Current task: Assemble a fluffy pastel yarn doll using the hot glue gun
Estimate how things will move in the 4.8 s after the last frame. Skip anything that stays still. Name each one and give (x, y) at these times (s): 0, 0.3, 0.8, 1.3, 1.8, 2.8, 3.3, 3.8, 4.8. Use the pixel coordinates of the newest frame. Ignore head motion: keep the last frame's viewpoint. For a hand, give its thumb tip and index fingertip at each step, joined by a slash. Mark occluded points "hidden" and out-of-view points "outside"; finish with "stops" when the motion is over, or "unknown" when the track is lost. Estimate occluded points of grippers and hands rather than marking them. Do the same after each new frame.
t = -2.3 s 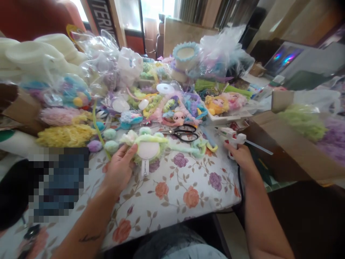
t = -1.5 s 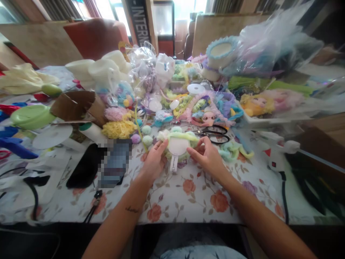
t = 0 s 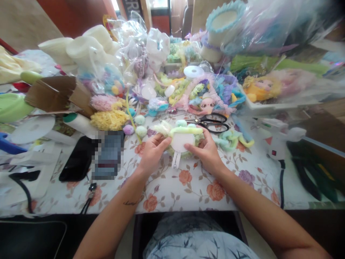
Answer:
left hand: (173, 137)/(173, 136) (174, 137)/(174, 137) (168, 132)/(171, 135) (173, 138)/(173, 137) (172, 137)/(173, 137) (173, 140)/(170, 142) (173, 138)/(172, 138) (174, 138)/(171, 132) (174, 147)/(167, 130)

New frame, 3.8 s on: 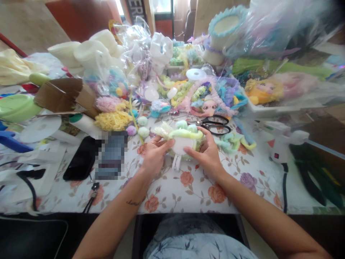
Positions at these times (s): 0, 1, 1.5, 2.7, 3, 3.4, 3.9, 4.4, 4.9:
doll with fluffy pastel green yarn hair: (183, 140) (187, 136) (189, 135) (184, 136) (185, 137) (184, 137) (197, 129) (196, 130) (190, 133)
left hand: (176, 139)/(173, 133) (176, 149)/(169, 131) (159, 131)/(164, 136) (183, 147)/(160, 123) (171, 140)/(172, 140) (167, 138)/(169, 140) (169, 137)/(167, 139) (152, 128)/(149, 131) (173, 137)/(177, 135)
right hand: (184, 148)/(196, 128) (190, 140)/(201, 126) (191, 139)/(203, 125) (186, 145)/(199, 126) (186, 144)/(200, 126) (186, 145)/(199, 125) (200, 133)/(210, 123) (201, 133)/(210, 123) (194, 139)/(209, 122)

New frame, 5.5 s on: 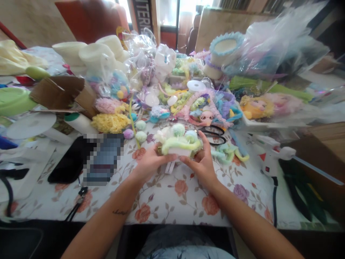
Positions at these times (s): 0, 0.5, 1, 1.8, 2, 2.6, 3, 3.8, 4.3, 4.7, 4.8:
doll with fluffy pastel green yarn hair: (178, 142) (177, 145) (177, 144) (178, 142) (178, 143) (177, 143) (169, 140) (164, 140) (166, 141) stops
long green and yellow fluffy yarn strand: (219, 155) (219, 155) (219, 155) (219, 155) (219, 155) (219, 155) (219, 155) (199, 155) (162, 182) (171, 180) (172, 179)
left hand: (178, 155)/(175, 143) (178, 158)/(168, 147) (176, 157)/(169, 144) (176, 157)/(173, 144) (177, 155)/(173, 142) (178, 158)/(174, 142) (174, 150)/(169, 140) (174, 153)/(165, 145) unknown
right hand: (181, 156)/(198, 131) (179, 160)/(194, 132) (181, 158)/(197, 132) (181, 155)/(196, 131) (181, 154)/(197, 131) (182, 156)/(195, 131) (181, 154)/(187, 145) (187, 156)/(191, 156) (171, 182)/(167, 182) (176, 177)/(173, 175) (176, 176)/(173, 174)

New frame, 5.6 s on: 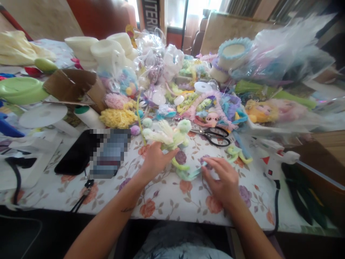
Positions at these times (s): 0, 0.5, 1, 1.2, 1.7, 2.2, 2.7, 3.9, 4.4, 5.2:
white hot glue gun: (276, 155) (276, 155) (281, 156) (266, 154) (207, 165) (201, 165) (201, 165) (202, 165) (204, 164) (205, 163)
long green and yellow fluffy yarn strand: (197, 173) (185, 176) stops
left hand: (177, 148)/(171, 149) (177, 148)/(167, 149) (174, 147)/(165, 145) (173, 144)/(164, 144) (175, 146)/(165, 145) (174, 147)/(163, 151) (174, 148)/(162, 152) (176, 148)/(166, 151) (176, 148)/(168, 149) (176, 148)/(168, 147)
right hand: (206, 166)/(205, 161) (272, 168)/(289, 170) (262, 163)/(270, 171) (242, 160)/(239, 160) (198, 175)/(192, 175) (193, 175)/(192, 181) (193, 175)/(192, 183) (193, 175)/(194, 184) (195, 174)/(194, 184) (196, 172)/(195, 184)

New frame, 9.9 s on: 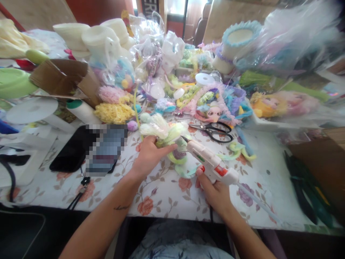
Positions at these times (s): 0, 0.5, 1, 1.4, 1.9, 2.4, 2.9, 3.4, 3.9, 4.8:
white hot glue gun: (211, 161) (209, 163) (209, 163) (210, 164) (207, 165) (207, 164) (211, 162) (212, 162) (214, 158) (285, 154)
left hand: (176, 145)/(167, 144) (176, 145)/(168, 142) (177, 144)/(169, 141) (178, 144)/(171, 139) (178, 143)/(173, 139) (178, 143)/(173, 139) (179, 144)/(174, 138) (178, 143)/(173, 138) (177, 144)/(172, 135) (171, 136)/(163, 130)
right hand: (197, 170)/(199, 183) (197, 171)/(199, 184) (197, 171)/(198, 184) (197, 172)/(198, 186) (194, 173)/(195, 186) (195, 172)/(197, 187) (197, 170)/(200, 183) (198, 169)/(196, 176) (199, 168)/(196, 164) (273, 158)/(271, 162)

